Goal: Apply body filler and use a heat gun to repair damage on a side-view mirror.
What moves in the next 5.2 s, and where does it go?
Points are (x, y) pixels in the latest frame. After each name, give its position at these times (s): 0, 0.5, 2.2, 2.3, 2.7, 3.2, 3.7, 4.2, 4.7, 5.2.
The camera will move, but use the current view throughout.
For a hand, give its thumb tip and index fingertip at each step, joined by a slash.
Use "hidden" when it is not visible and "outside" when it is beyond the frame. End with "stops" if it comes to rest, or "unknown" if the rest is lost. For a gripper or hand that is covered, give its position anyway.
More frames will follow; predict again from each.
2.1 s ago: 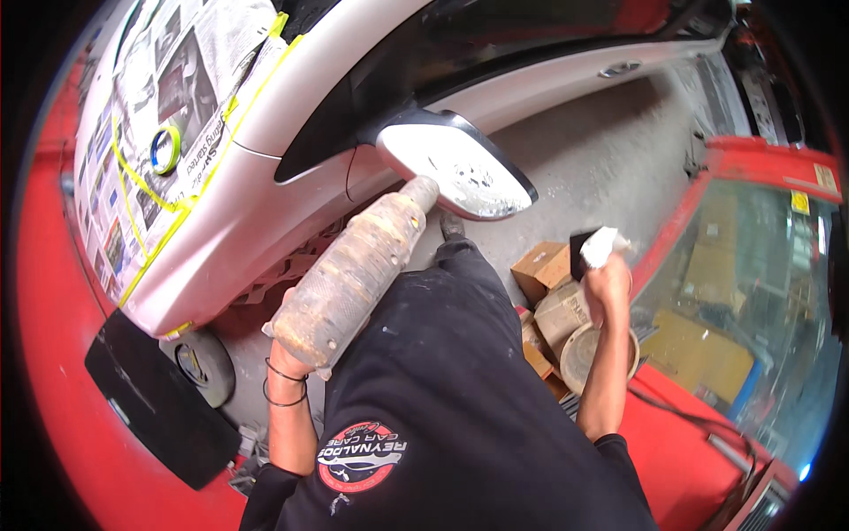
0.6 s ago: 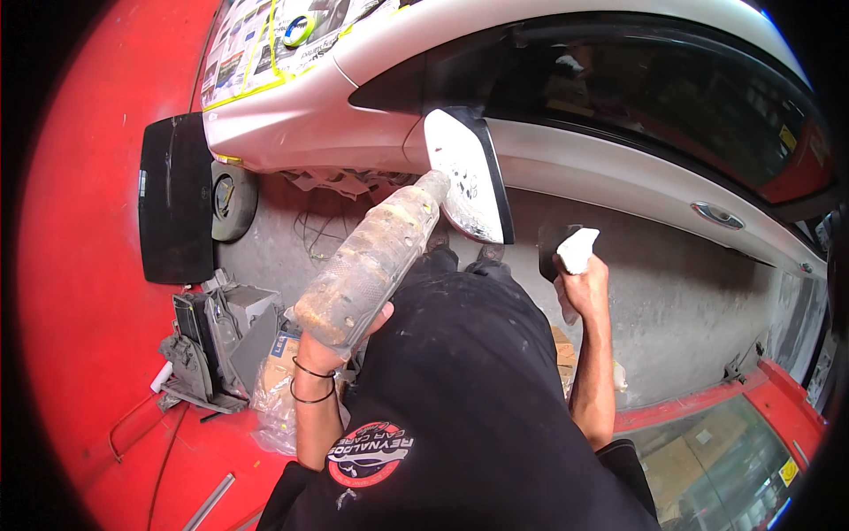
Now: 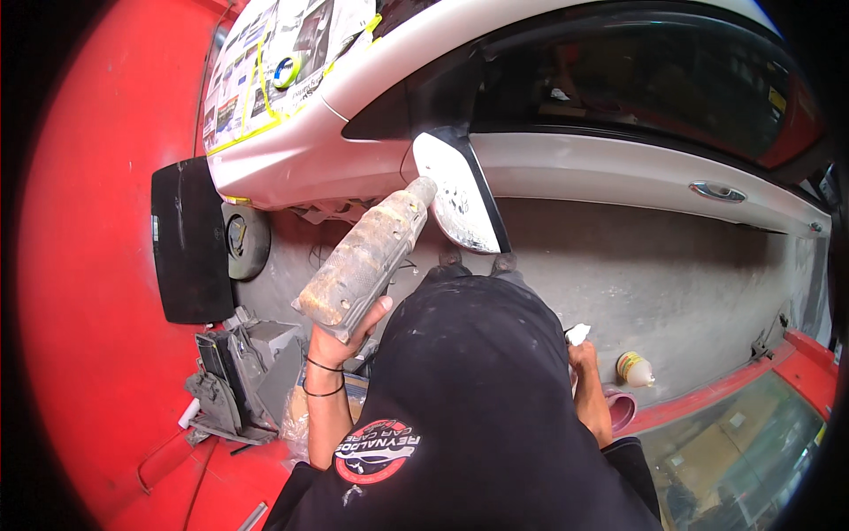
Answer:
worn gray heat gun: (367, 258) (357, 266) (234, 197) (246, 214) (321, 248) (318, 267) (338, 350) (389, 375) (390, 374) (372, 380)
flat metal scraper: (568, 340) (573, 270) (442, 187) (444, 208) (457, 218) (455, 162) (449, 211) (448, 202) (423, 180) (426, 105)
white rag: (578, 335) (598, 275) (468, 192) (473, 221) (492, 234) (490, 164) (515, 193) (521, 169) (491, 146) (451, 102)
left hand: (387, 300)/(379, 289) (380, 310)/(372, 300) (247, 254)/(250, 223) (256, 259)/(255, 235) (318, 279)/(317, 266) (323, 295)/(319, 287) (355, 361)/(354, 358) (409, 381)/(408, 378) (408, 378)/(408, 376) (393, 384)/(392, 380)
right hand: (565, 347)/(571, 344) (578, 281)/(580, 285) (444, 203)/(460, 201) (446, 209)/(462, 214) (457, 221)/(479, 224) (457, 180)/(474, 181) (484, 223)/(443, 205) (482, 200)/(437, 194) (463, 187)/(428, 183) (466, 109)/(445, 98)

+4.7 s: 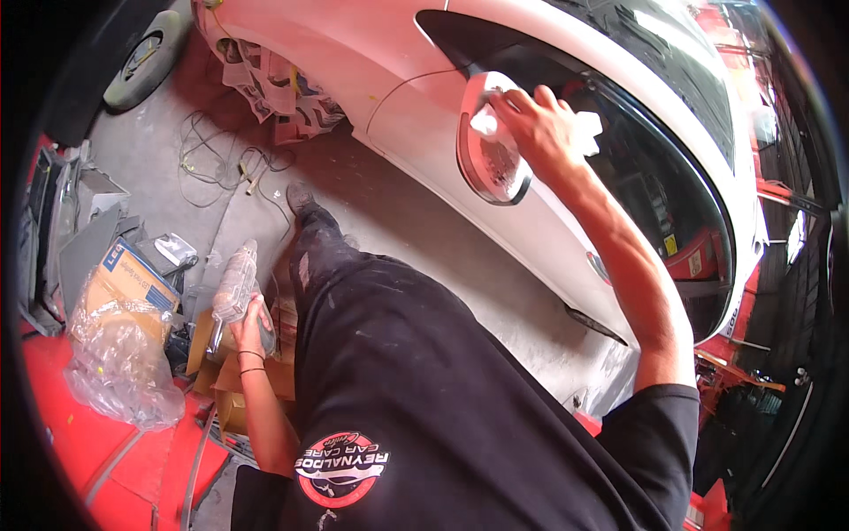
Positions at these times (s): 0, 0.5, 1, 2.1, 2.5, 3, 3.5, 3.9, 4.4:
worn gray heat gun: (236, 284) (214, 283) (237, 35) outside outside outside outside outside hidden
flat metal scraper: (494, 101) (570, 70) (545, 146) (509, 162) (497, 148) (499, 111) (516, 112) (506, 101) (504, 131)
white rag: (581, 131) (589, 88) (585, 166) (535, 203) (518, 187) (516, 142) (532, 138) (519, 123) (531, 160)
left hand: (258, 299)/(256, 296) (240, 298)/(237, 294) (239, 73)/(236, 79) outside outside outside outside outside unknown
right hand: (519, 134)/(498, 107) (593, 100)/(587, 82) (554, 155)/(554, 165) (511, 165)/(506, 174) (505, 145)/(498, 157) (491, 122)/(504, 127) (514, 124)/(521, 135) (486, 116)/(504, 124) (511, 134)/(504, 157)

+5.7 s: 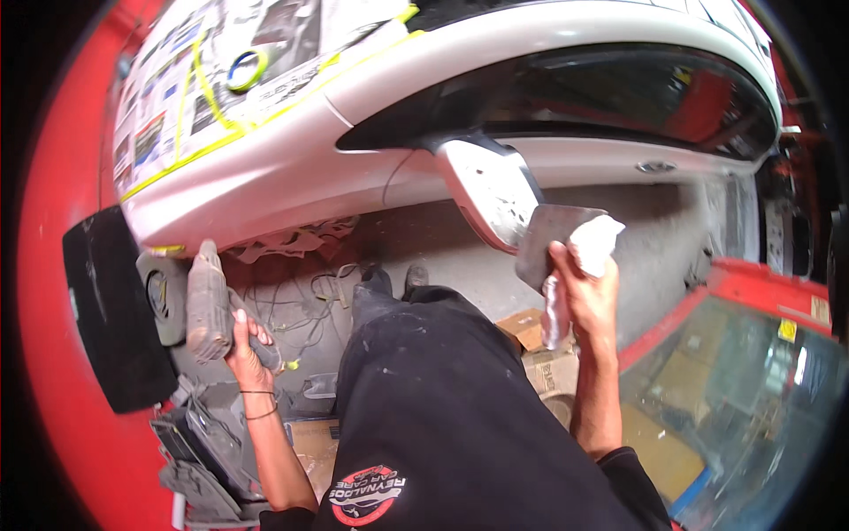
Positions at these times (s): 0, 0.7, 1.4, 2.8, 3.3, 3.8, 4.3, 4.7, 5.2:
worn gray heat gun: (208, 303) (298, 337) (294, 337) (305, 332) (307, 345) (312, 353) (310, 370) (304, 355) (301, 347)
flat metal scraper: (545, 239) (528, 218) (533, 214) (490, 158) (478, 161) (467, 170) (493, 185) (495, 185) (487, 174)
white rag: (593, 246) (574, 231) (580, 223) (520, 156) (511, 154) (501, 154) (529, 168) (535, 169) (522, 168)
left hand: (241, 319)/(247, 320) (309, 349)/(302, 347) (304, 348)/(296, 345) (317, 344)/(310, 345) (319, 354)/(314, 356) (328, 365)/(321, 368) (326, 379)/(322, 381) (319, 366)/(314, 368) (314, 357)/(308, 359)
right hand: (557, 248)/(562, 261) (540, 230)/(543, 239) (547, 219)/(548, 231) (518, 192)/(523, 173) (502, 184)/(508, 166) (492, 177)/(502, 174) (502, 179)/(517, 184) stops

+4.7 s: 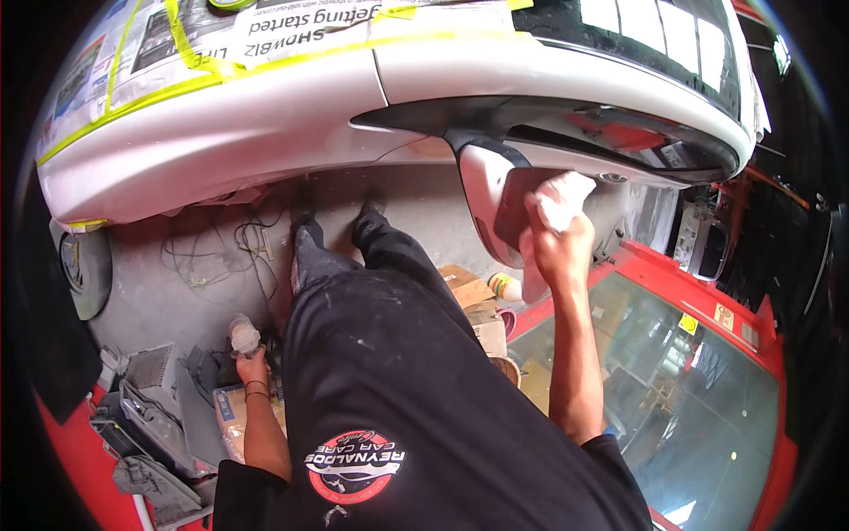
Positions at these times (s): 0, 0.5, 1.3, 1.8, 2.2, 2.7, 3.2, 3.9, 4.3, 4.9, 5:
worn gray heat gun: (244, 336) (242, 328) (243, 300) (241, 310) (277, 339) (323, 386) (407, 333) (432, 335) (422, 339) (454, 345) (469, 353)
flat metal scraper: (516, 202) (510, 189) (528, 210) (563, 197) (510, 207) (608, 237) (528, 236) (523, 220) (506, 189) (555, 197) (615, 200)
white rag: (562, 200) (548, 193) (562, 218) (605, 204) (540, 183) (629, 254) (610, 234) (610, 205) (604, 173) (576, 209) (625, 225)
left hand: (263, 347)/(257, 349) (257, 338)/(250, 340) (255, 313)/(248, 312) (259, 322)/(252, 323) (301, 342)/(299, 347) (353, 386)/(349, 390) (426, 365)/(402, 347) (458, 357)/(432, 348) (448, 360)/(422, 348) (473, 373)/(446, 353) (477, 384)/(457, 362)
right hand: (531, 197)/(537, 199) (528, 202)/(537, 201) (545, 226)/(550, 219) (569, 219)/(571, 215) (536, 211)/(542, 202) (611, 252)/(614, 249) (546, 247)/(529, 239) (544, 229)/(523, 224) (531, 202)/(510, 193) (580, 211)/(574, 198) (622, 224)/(622, 210)

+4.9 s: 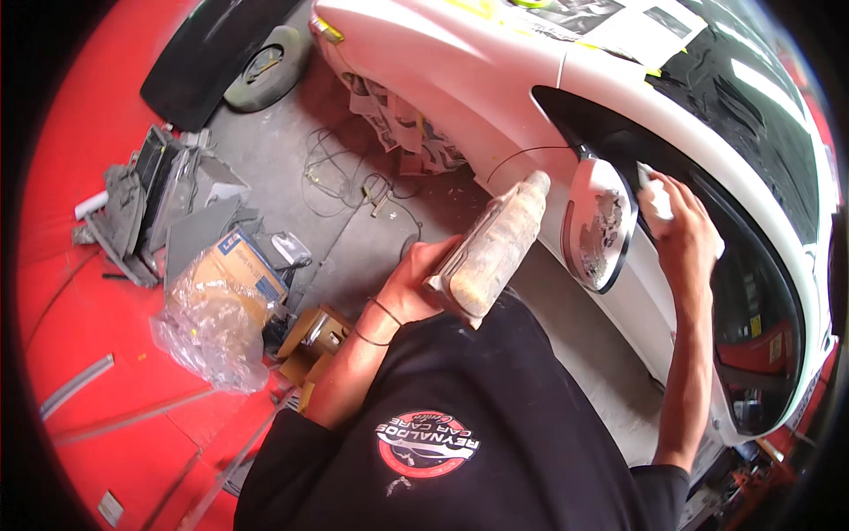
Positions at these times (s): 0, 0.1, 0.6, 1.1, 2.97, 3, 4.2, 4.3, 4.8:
worn gray heat gun: (494, 248) (500, 260) (515, 279) (524, 270) (547, 207) (550, 202) (581, 206) (587, 183) (623, 183)
flat metal scraper: (643, 177) (690, 225) (502, 401) (512, 364) (486, 360) stops
white rag: (657, 202) (694, 260) (510, 409) (521, 368) (495, 365) (494, 365) (488, 365) (486, 368) (490, 373)
left hand: (478, 306)/(480, 251) (475, 308)/(482, 260) (459, 330)/(502, 282) (465, 374)/(473, 317) (497, 262)/(526, 228) (503, 257)/(530, 224) (539, 254)/(566, 221) (553, 233)/(565, 201) (597, 231)/(592, 211)
right hand: (659, 212)/(657, 180) (691, 262)/(694, 236) (501, 414)/(507, 407) (510, 376)/(514, 370) (484, 370)/(486, 366) (483, 371)/(485, 367) (478, 372)/(480, 369) stops

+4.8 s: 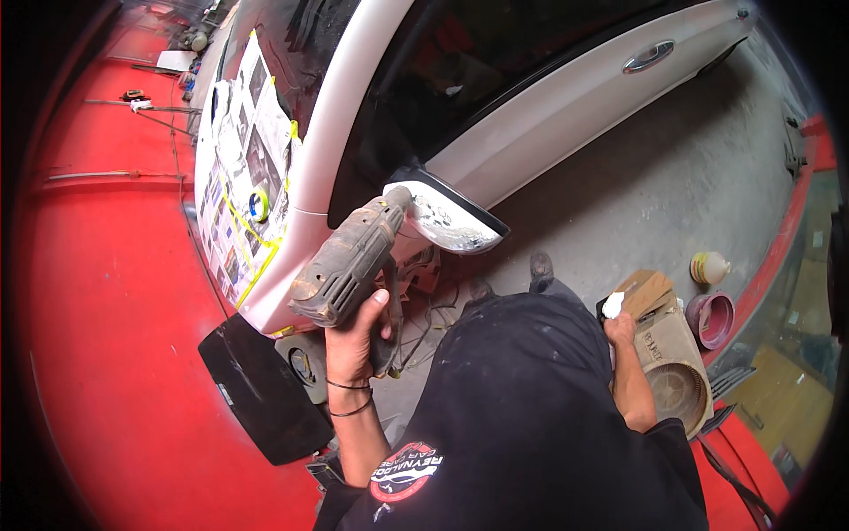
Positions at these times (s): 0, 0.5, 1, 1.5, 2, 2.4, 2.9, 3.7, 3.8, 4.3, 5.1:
worn gray heat gun: (350, 259) (353, 271) (356, 267) (371, 293) (331, 284) (358, 294) (363, 300) (355, 285) (350, 280) (336, 264) (344, 264)
left hand: (385, 294)/(377, 284) (388, 313)/(378, 296) (393, 307)/(381, 289) (402, 336)/(391, 316) (367, 322)/(358, 307) (387, 329)/(380, 319) (393, 338)/(386, 326) (386, 323)/(379, 308) (381, 317)/(375, 304) (365, 298)/(364, 284) (374, 298)/(371, 292)

